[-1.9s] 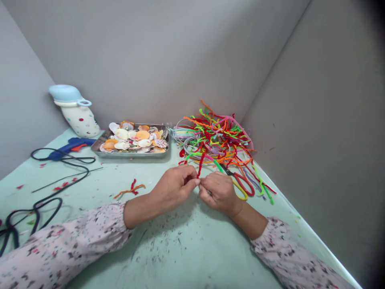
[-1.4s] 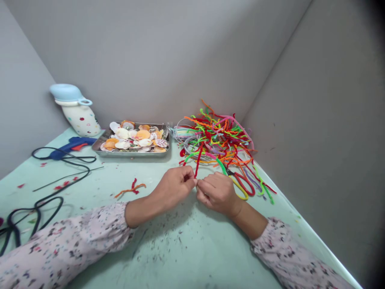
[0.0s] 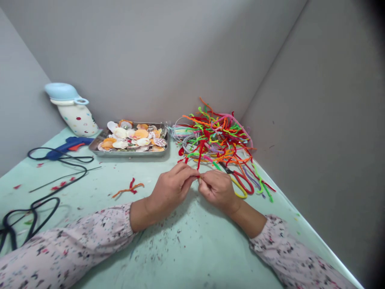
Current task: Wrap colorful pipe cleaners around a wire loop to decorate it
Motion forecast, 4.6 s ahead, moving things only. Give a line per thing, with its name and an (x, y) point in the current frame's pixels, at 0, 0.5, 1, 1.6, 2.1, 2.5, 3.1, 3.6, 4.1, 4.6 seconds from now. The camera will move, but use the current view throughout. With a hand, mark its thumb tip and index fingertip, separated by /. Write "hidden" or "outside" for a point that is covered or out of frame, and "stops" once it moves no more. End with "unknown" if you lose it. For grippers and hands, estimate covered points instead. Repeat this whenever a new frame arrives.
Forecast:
red pipe cleaner: (199, 163) (196, 163) (192, 168) (196, 175) (197, 176) (197, 175) (198, 176) (197, 178) (187, 192) (185, 194)
left hand: (194, 178)/(201, 175) (194, 178)/(200, 176) (192, 178)/(197, 177) (192, 177)/(196, 176) (193, 177)/(197, 177) (194, 176)/(196, 177) (194, 175)/(195, 179) (194, 175)/(192, 184) (195, 174)/(188, 184) (196, 176)/(187, 183)

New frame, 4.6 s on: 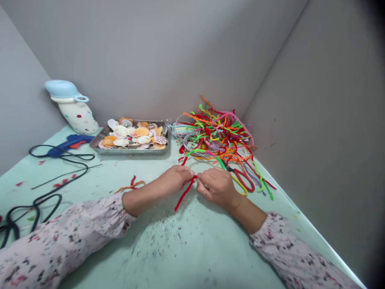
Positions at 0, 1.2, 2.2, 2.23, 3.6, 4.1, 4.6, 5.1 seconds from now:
red pipe cleaner: (186, 191) (192, 183) (191, 185) (192, 185) (193, 170) (191, 166) stops
left hand: (197, 173)/(188, 180) (191, 173)/(194, 170) (193, 176)/(196, 175) (193, 176)/(196, 174) (194, 177)/(193, 179) stops

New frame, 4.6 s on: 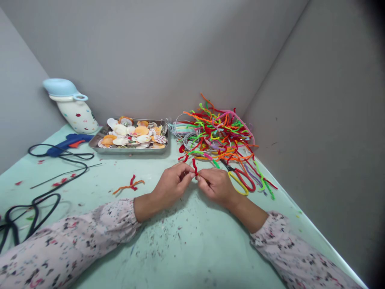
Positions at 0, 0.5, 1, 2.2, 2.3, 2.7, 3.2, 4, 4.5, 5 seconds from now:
red pipe cleaner: (195, 168) (194, 165) (194, 164) (194, 164) (194, 164) (195, 165) (191, 162) (190, 163) (195, 160) (195, 159)

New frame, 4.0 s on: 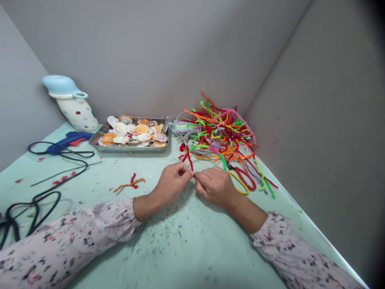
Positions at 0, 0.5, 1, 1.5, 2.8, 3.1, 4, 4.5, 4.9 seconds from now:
red pipe cleaner: (191, 161) (196, 158) (196, 157) (195, 158) (194, 159) (197, 170) stops
left hand: (192, 173)/(190, 179) (195, 173)/(193, 169) (191, 175)/(199, 169) (193, 173)/(199, 169) (194, 171)/(197, 169) (194, 171)/(197, 171) (194, 171)/(197, 172) stops

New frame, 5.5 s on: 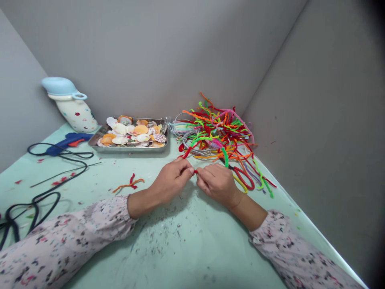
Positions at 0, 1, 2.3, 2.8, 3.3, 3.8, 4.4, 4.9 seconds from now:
red pipe cleaner: (196, 172) (185, 184) (186, 180) (189, 177) (189, 170) (188, 172) (191, 164) (192, 162)
left hand: (193, 169)/(189, 178) (190, 173)/(189, 177) (191, 171)/(194, 170) (192, 171)/(193, 172) (194, 173)/(191, 174) (195, 173)/(194, 171) (193, 173)/(191, 174) (193, 173)/(191, 174)

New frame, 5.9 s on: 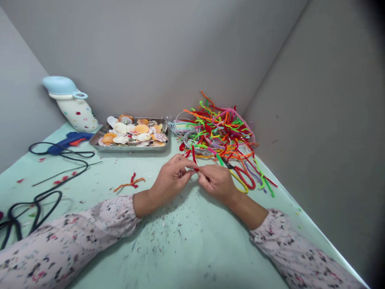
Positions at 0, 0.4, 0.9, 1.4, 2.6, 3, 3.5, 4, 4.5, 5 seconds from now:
red pipe cleaner: (194, 159) (192, 158) (191, 160) (190, 159) (190, 159) (189, 160) (191, 163) (197, 169) (195, 169) (193, 172)
left hand: (193, 171)/(199, 168) (193, 171)/(197, 167) (194, 170)/(197, 168) (193, 170)/(196, 170) (192, 169)/(195, 171) (191, 171)/(193, 173) (193, 174)/(195, 172) (191, 169)/(194, 167) (193, 172)/(196, 169) (191, 173)/(193, 174)

